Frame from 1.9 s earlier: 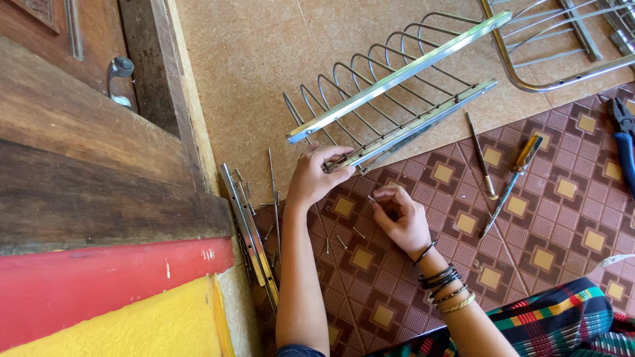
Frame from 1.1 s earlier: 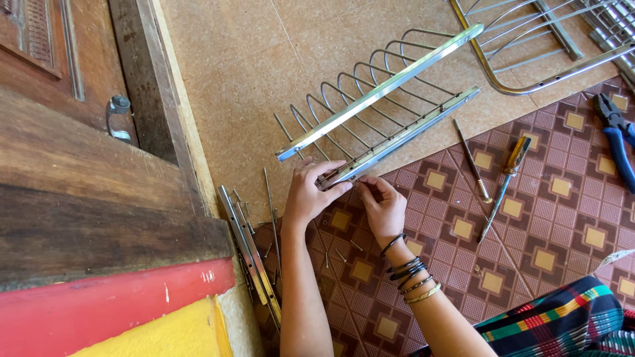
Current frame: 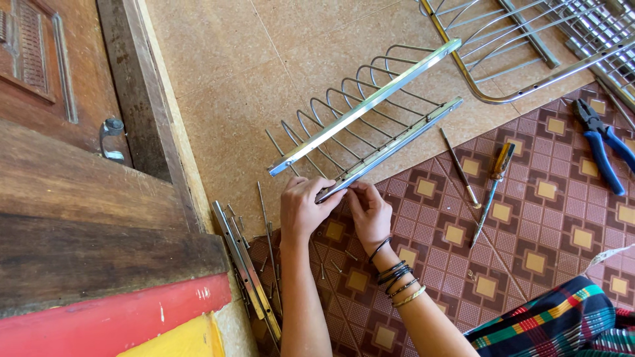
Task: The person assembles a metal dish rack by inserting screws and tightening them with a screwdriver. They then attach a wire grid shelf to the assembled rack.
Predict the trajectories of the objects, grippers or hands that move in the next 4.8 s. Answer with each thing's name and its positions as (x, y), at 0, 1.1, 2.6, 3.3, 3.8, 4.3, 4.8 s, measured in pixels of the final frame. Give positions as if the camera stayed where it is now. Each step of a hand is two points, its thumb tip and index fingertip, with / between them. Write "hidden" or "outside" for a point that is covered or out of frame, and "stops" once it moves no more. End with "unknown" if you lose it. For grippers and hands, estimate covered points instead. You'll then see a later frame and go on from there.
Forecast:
curved wire plate rack: (363, 119) (363, 121) (363, 121) (364, 120) (364, 117) (364, 118) (343, 109)
left hand: (343, 189)/(331, 184) (340, 193)/(330, 188) (339, 195)/(329, 187) (342, 195)/(332, 187) (342, 192)/(333, 185) (336, 192)/(341, 176) (326, 178)/(317, 174)
right hand: (350, 193)/(352, 186) (354, 191)/(363, 186) (352, 192)/(354, 188) (349, 194)/(353, 191) (347, 194)/(353, 188) (347, 195)/(351, 189) (338, 182)/(344, 176)

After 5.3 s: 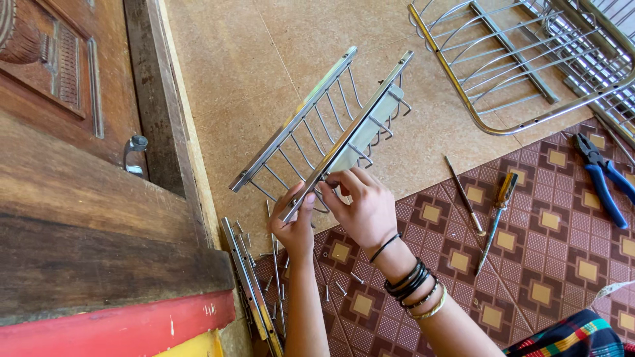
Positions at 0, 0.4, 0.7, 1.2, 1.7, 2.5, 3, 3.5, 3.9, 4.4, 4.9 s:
curved wire plate rack: (332, 134) (327, 134) (323, 132) (319, 133) (313, 131) (308, 139) (309, 138) (312, 140) (323, 136) (340, 139) (351, 140)
small silver screw: hidden hidden hidden hidden hidden (315, 175) (315, 173) (317, 180) (333, 186) (347, 191) (359, 194)
left hand: (309, 196)/(300, 185) (319, 191)/(317, 183) (318, 188)/(313, 184) (317, 192)/(258, 211) (307, 188)/(287, 177) (305, 189)/(296, 185) (308, 191)/(298, 184) (313, 192)/(303, 186) (332, 199)/(322, 193) (341, 201)/(333, 198) (350, 203)/(350, 188)
right hand: (321, 186)/(331, 182) (322, 188)/(333, 186) (327, 191)/(335, 185) (322, 184)/(327, 178) (319, 179)/(324, 174) (322, 181)/(326, 173) (325, 176)/(327, 169) (320, 182)/(324, 173) (336, 191)/(320, 169) (351, 199)/(354, 186) (361, 200)/(368, 193)

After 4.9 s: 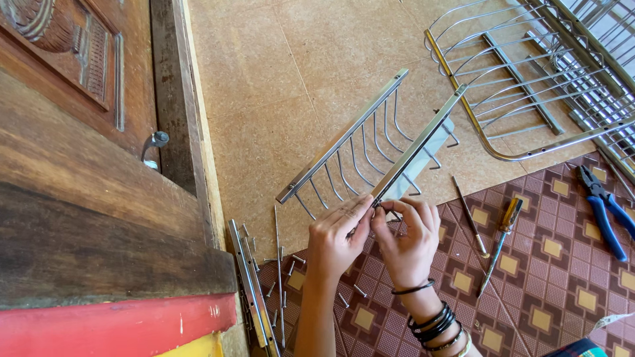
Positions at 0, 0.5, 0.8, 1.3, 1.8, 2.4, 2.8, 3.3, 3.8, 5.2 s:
curved wire plate rack: (375, 151) (374, 150) (375, 150) (378, 151) (391, 148) (400, 169) (404, 171) (403, 169) stops
small metal nut: hidden hidden hidden hidden hidden (332, 264) (332, 264) (332, 264) hidden (353, 211)
left hand: (368, 213)/(370, 198) (371, 211)/(372, 197) (370, 212)/(372, 198) (372, 216)/(377, 202) (360, 219)/(377, 211) (344, 223)/(354, 207) (352, 227)/(353, 212) (354, 224)/(353, 211) (353, 228)/(351, 213) (354, 223)/(349, 215)
right hand: (380, 211)/(388, 204) (385, 209)/(391, 199) (387, 208)/(390, 198) (385, 203)/(402, 178) (389, 210)/(379, 188) (361, 224)/(362, 209) (360, 226)/(363, 210) (343, 265)/(346, 251) (336, 280)/(333, 265) (358, 210)/(353, 206)

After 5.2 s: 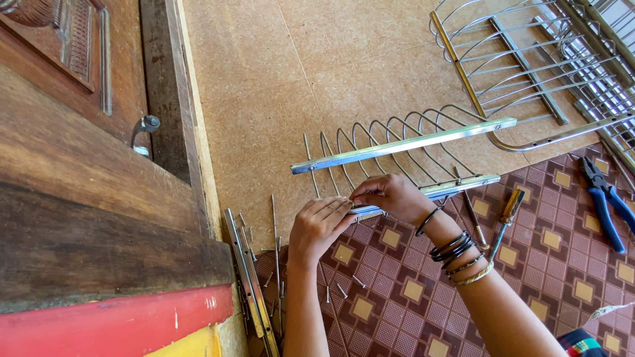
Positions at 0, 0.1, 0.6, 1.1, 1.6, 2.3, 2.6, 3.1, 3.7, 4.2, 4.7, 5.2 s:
curved wire plate rack: (399, 159) (399, 158) (399, 159) (397, 159) (397, 159) (398, 159) (398, 159) (397, 160) (397, 161) (396, 159) (387, 156) (372, 151)
left hand: (353, 214)/(348, 205) (353, 214)/(348, 205) (352, 213)/(348, 205) (353, 213)/(348, 204) (353, 214)/(350, 203) (354, 213)/(350, 201) (354, 214)/(351, 202) (354, 214)/(351, 202) (354, 214)/(350, 204) (357, 213)/(348, 197) (342, 206)/(343, 193) (339, 172)/(324, 167)
right hand: (358, 200)/(352, 197) (358, 201)/(352, 197) (360, 190)/(359, 186) (380, 173)/(371, 202) (377, 175)/(373, 206) (373, 179)/(363, 194) (373, 178)/(364, 197) (370, 180)/(362, 200) (378, 179)/(379, 210) (382, 241)/(396, 211) (413, 230)/(417, 224) (419, 228)/(422, 227)

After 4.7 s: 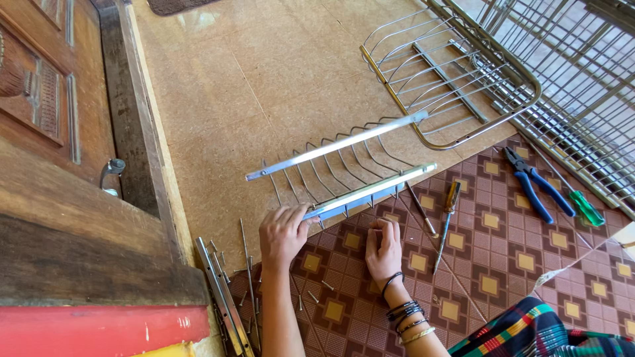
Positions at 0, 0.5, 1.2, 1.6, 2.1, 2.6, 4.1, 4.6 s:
curved wire plate rack: (339, 167) (322, 163) (322, 171) (317, 155) (321, 182) (332, 183) (335, 178) (321, 182)
yellow-handled screwdriver: (447, 220) (447, 220) (447, 220) (447, 220) (447, 220) (447, 220) (459, 215) (330, 179)
left hand: (306, 216)/(305, 205) (293, 184)/(282, 183) (266, 170)/(271, 188) (311, 201)/(323, 195) (224, 194)/(213, 192) (254, 205)/(256, 215) (295, 220)/(280, 196) (294, 218)/(282, 200)
right hand: (372, 230)/(375, 223) (379, 227)/(381, 226) (379, 226)/(380, 226) (378, 226)/(379, 225) (368, 228)/(375, 223) (358, 230)/(371, 213) (460, 206)/(457, 204) (328, 185)/(344, 130)

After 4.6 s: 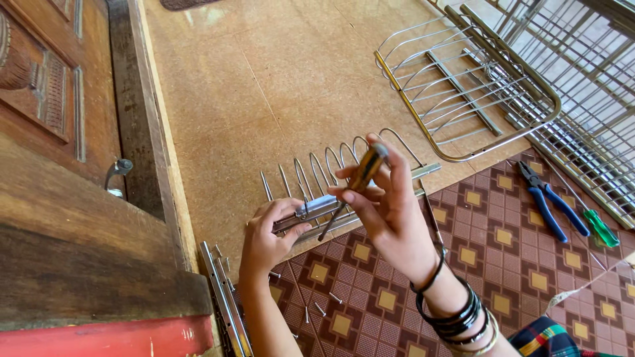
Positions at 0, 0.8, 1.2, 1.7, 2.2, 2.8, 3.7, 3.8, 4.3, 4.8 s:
curved wire plate rack: (337, 188) (336, 196) (332, 195) (330, 198) (332, 196) (337, 198) (332, 205) (334, 202) (331, 203) (325, 212)
yellow-handled screwdriver: (353, 188) (292, 166) (285, 165) (282, 171) (295, 170) (294, 172) (271, 179) (275, 179) (280, 180) (270, 183)
left hand: (308, 225)/(297, 206) (305, 223)/(299, 209) (302, 211)/(298, 203) (302, 208)/(304, 201) (306, 215)/(300, 231) (306, 231)/(308, 230) (307, 228)/(304, 224) stops
right hand: (352, 195)/(372, 139) (305, 171)/(297, 119) (289, 155)/(283, 118) (275, 159)/(271, 134) (285, 153)/(280, 121) (293, 148)/(289, 120) (265, 155)/(249, 130) (265, 158)/(257, 130) (261, 160)/(252, 128) (250, 178)/(272, 151)

